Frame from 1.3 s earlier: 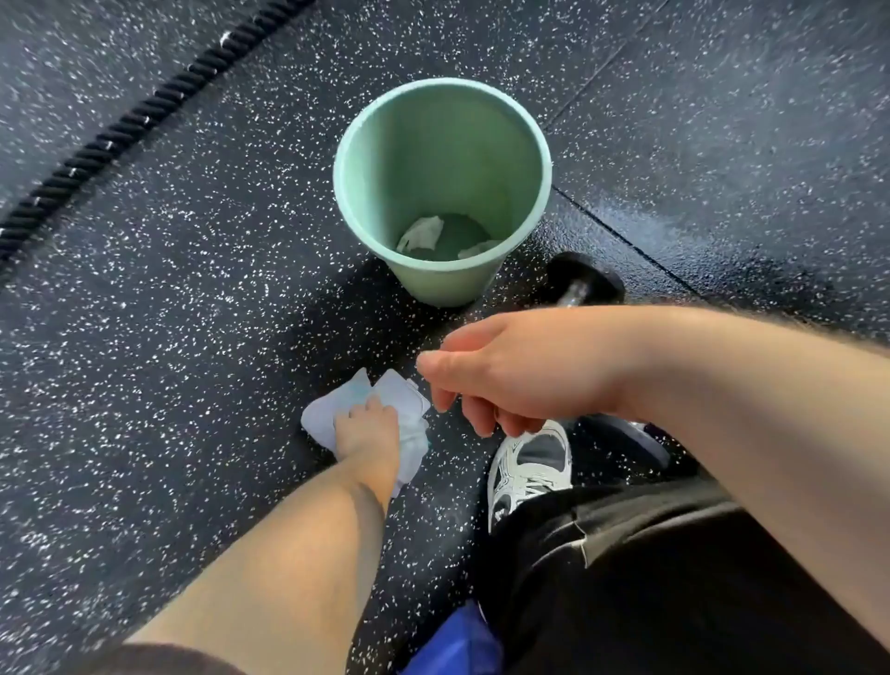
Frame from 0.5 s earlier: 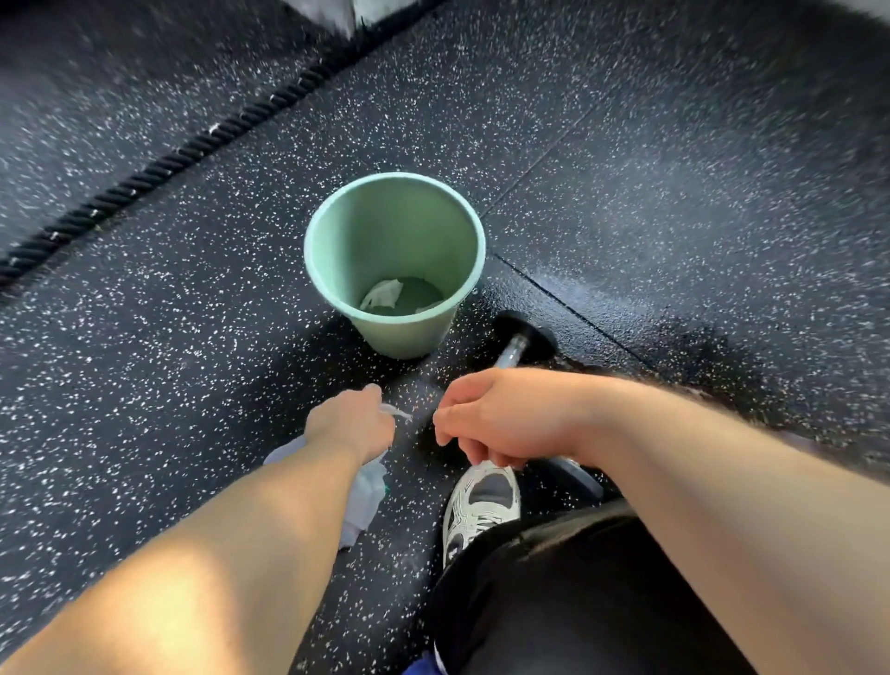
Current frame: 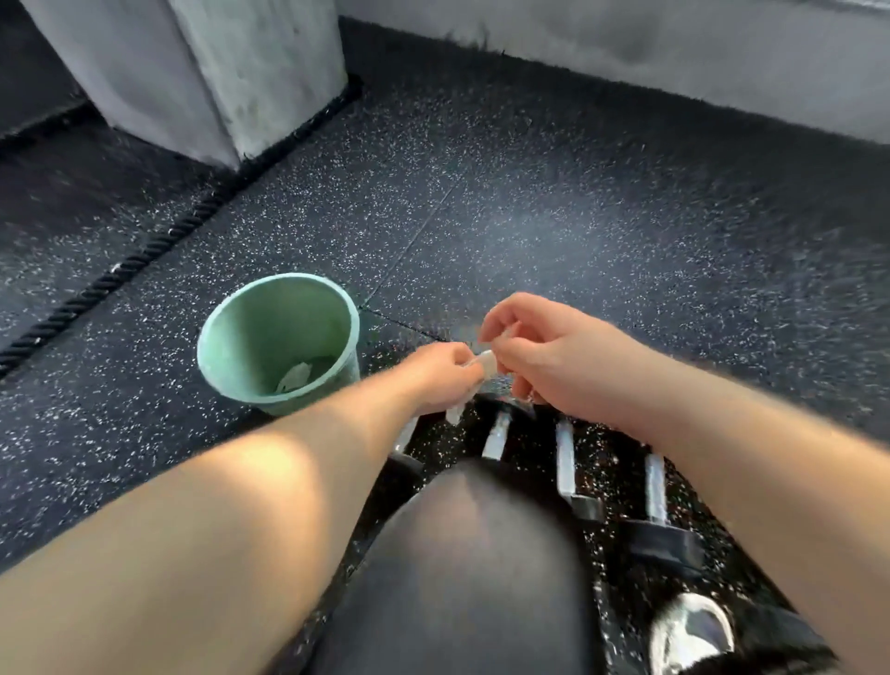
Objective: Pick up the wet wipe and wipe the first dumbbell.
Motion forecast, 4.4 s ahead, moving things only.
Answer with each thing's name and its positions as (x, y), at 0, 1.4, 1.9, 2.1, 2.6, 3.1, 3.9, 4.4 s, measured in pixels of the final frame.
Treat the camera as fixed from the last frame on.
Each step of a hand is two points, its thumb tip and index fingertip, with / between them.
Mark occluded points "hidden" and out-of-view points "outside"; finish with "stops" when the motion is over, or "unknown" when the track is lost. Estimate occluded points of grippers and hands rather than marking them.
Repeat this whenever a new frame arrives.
white wet wipe: (480, 370) (578, 362) (552, 374) (563, 376) (588, 377) (657, 380) (717, 384) (747, 330)
small black dumbbell with chrome handle: (405, 434) (405, 434) (411, 426) (411, 427) (442, 395) (566, 353) (672, 378) (685, 363)
left hand: (488, 368)/(477, 379) (421, 406)/(402, 400) (424, 415)/(404, 409) (419, 416)/(405, 406) (463, 394)/(447, 395) (589, 356)/(573, 354) (705, 370)/(694, 365) (727, 349)/(706, 353)
right hand: (493, 341)/(475, 343) (601, 339)/(605, 345) (566, 362)/(567, 361) (573, 354)/(575, 364) (592, 370)/(594, 379) (677, 354)/(670, 346) (726, 344)/(726, 339) (731, 330)/(714, 352)

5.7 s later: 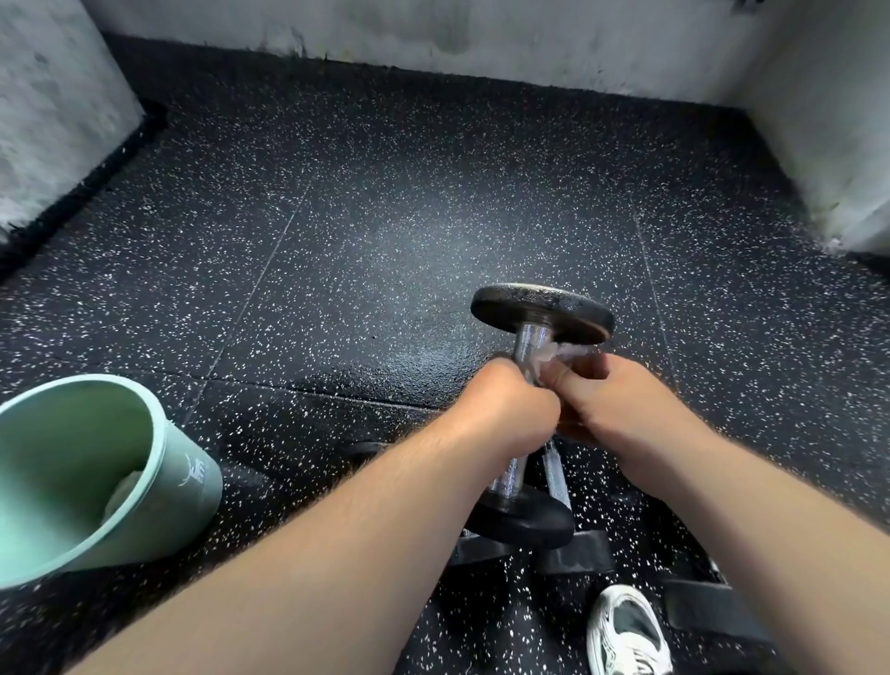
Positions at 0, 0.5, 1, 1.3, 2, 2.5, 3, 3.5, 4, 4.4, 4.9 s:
white wet wipe: (559, 353) (567, 345) (567, 340) (558, 344) (555, 339) (567, 341) (552, 340) (567, 329) (573, 322) (593, 340) (551, 337)
small black dumbbell with chrome handle: (521, 413) (532, 413) (535, 410) (544, 401) (551, 395) (535, 400) (531, 399) (555, 391) (534, 386) (549, 404) (551, 410)
left hand: (545, 398)/(545, 389) (554, 395)/(529, 355) (575, 400)/(549, 334) (569, 388)/(534, 330) (589, 424)/(581, 432) (574, 408)/(577, 386) (575, 403)/(563, 408) (584, 413)/(560, 384) (575, 385)/(579, 379) (603, 426)/(583, 431) (586, 422)/(581, 433)
right hand: (526, 355)/(534, 384) (545, 354)/(528, 362) (555, 349)/(532, 357) (554, 340)/(544, 326) (564, 330)/(547, 330) (560, 341)/(538, 344) (531, 357)/(523, 360) (537, 322)/(543, 343) (563, 322)/(533, 343) (585, 336)/(535, 365) (535, 348)/(549, 380)

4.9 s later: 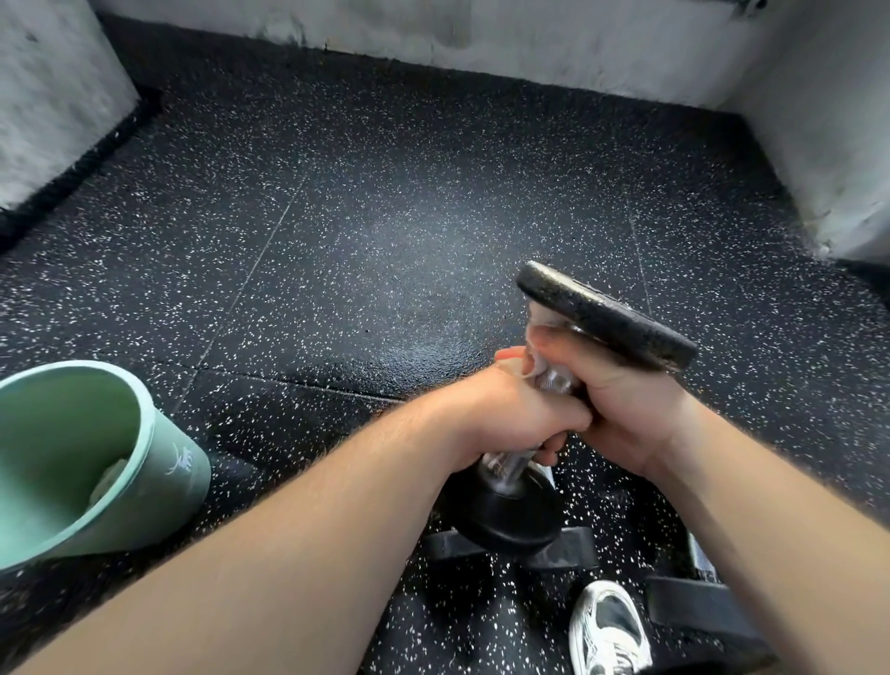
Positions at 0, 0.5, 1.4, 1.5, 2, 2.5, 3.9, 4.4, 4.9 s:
white wet wipe: (540, 334) (549, 332) (541, 344) (538, 343) (528, 325) (544, 306) (529, 336) stops
small black dumbbell with chrome handle: (538, 406) (536, 415) (536, 396) (535, 400) (534, 395) (516, 384) (543, 405) (536, 409) (542, 401)
left hand: (572, 419)/(567, 430) (587, 432)/(569, 435) (566, 423)/(556, 409) (562, 426)/(560, 420) (566, 414)/(566, 407) (560, 380)/(545, 374) (574, 428)/(571, 428) (572, 424)/(571, 418) (570, 425)/(556, 371)
right hand: (523, 344)/(536, 376) (523, 352)/(512, 349) (521, 307)/(516, 338) (525, 311)/(506, 330) (518, 318)/(497, 339) (539, 307)/(519, 328) (525, 340)/(527, 362) (512, 327)/(492, 344) (529, 300)/(527, 340)

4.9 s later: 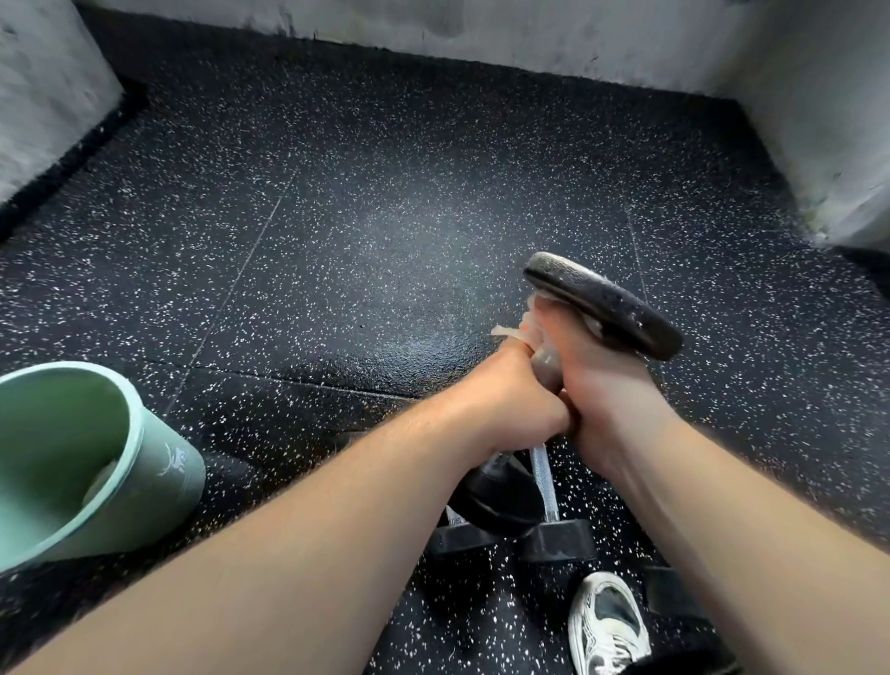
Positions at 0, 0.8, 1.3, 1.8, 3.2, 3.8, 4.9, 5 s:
white wet wipe: (526, 331) (514, 326) (529, 336) (514, 348) (572, 351) (538, 389) (518, 394) (518, 395)
small black dumbbell with chrome handle: (537, 394) (531, 392) (531, 400) (528, 405) (484, 351) (487, 360) (495, 354) (495, 353)
left hand: (565, 418)/(551, 363) (557, 407)/(568, 394) (556, 408)/(556, 390) (562, 412)/(561, 422) (523, 310)/(514, 319) (523, 317)/(515, 331) (527, 315)/(517, 328) (526, 309)/(515, 324)
right hand: (522, 291)/(520, 333) (494, 330)/(498, 346) (512, 308)/(505, 347) (501, 328)/(492, 366) (566, 335)/(551, 345) (528, 408)/(537, 394) (487, 423)/(513, 411) (484, 424)/(505, 410)

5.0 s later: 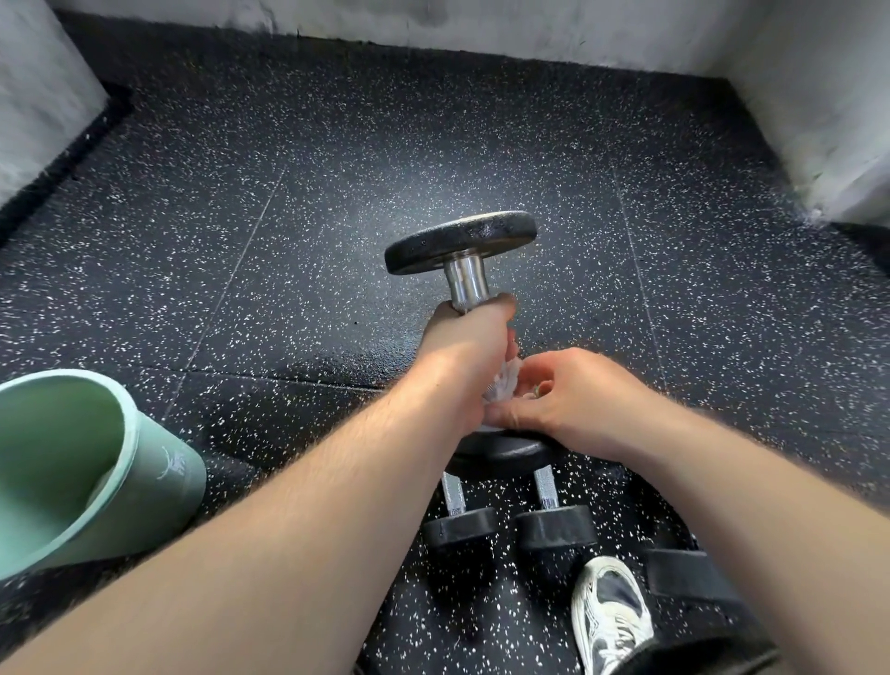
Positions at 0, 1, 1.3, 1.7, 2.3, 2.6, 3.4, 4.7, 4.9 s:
white wet wipe: (505, 383) (531, 413) (514, 403) (497, 398) (492, 394) (480, 393) (497, 400) (513, 400) (510, 409)
small black dumbbell with chrome handle: (481, 342) (506, 349) (503, 346) (470, 342) (482, 334) (468, 345) (492, 356) (483, 369) (490, 359)
left hand: (511, 297)/(500, 312) (555, 307)/(542, 312) (543, 287)/(526, 295) (510, 294)/(497, 298) (521, 294)/(507, 284) (492, 288)/(486, 297) (532, 304)/(518, 328) (491, 292)/(490, 303) (510, 291)/(503, 304)
right hand: (471, 414)/(493, 399) (515, 431)/(509, 431) (484, 431)/(495, 423) (486, 431)/(476, 418) (494, 426)/(468, 417) (461, 437)/(458, 421) (469, 420)/(487, 420) (472, 428)/(497, 431) (494, 447)/(509, 434)

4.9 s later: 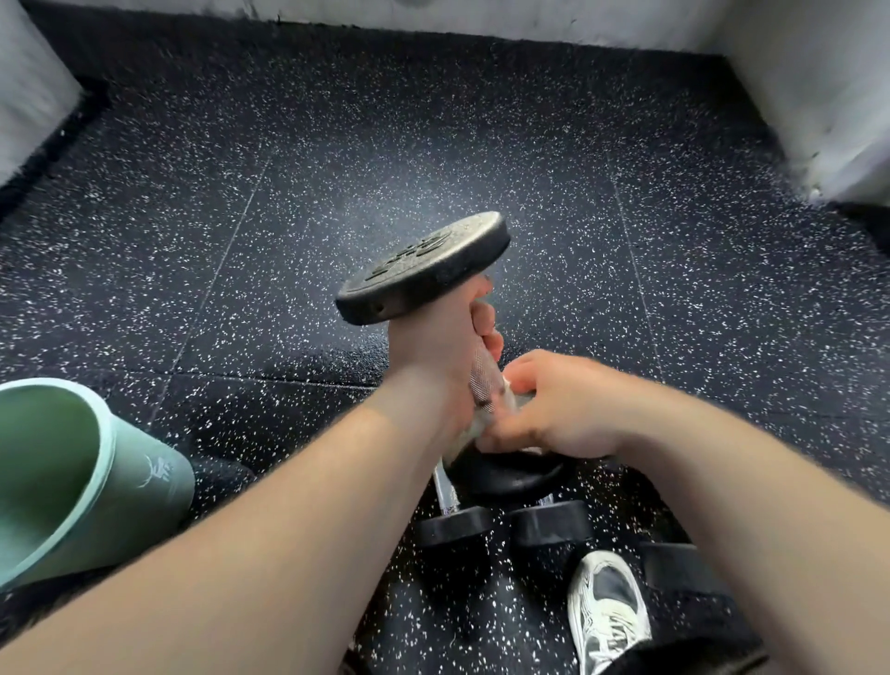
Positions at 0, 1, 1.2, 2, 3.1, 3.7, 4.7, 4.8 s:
white wet wipe: (492, 412) (487, 394) (492, 383) (497, 398) (481, 443) hidden (469, 423) (458, 430)
small black dumbbell with chrome handle: (470, 360) (462, 364) (463, 359) (467, 358) (510, 380) (480, 371) (473, 363) (470, 367)
left hand: (490, 287)/(481, 301) (478, 275)/(473, 296) (479, 271)/(476, 300) (484, 273)/(476, 290) (568, 309)/(557, 324) (502, 283)/(492, 302) (510, 284)/(500, 292) (507, 287)/(495, 300)
right hand: (475, 453)/(492, 438) (452, 437)/(479, 410) (460, 412)/(509, 354) (476, 442)/(488, 392) (488, 483)/(492, 457) (464, 413)/(494, 421) (445, 451)/(464, 435) (444, 448)/(473, 442)

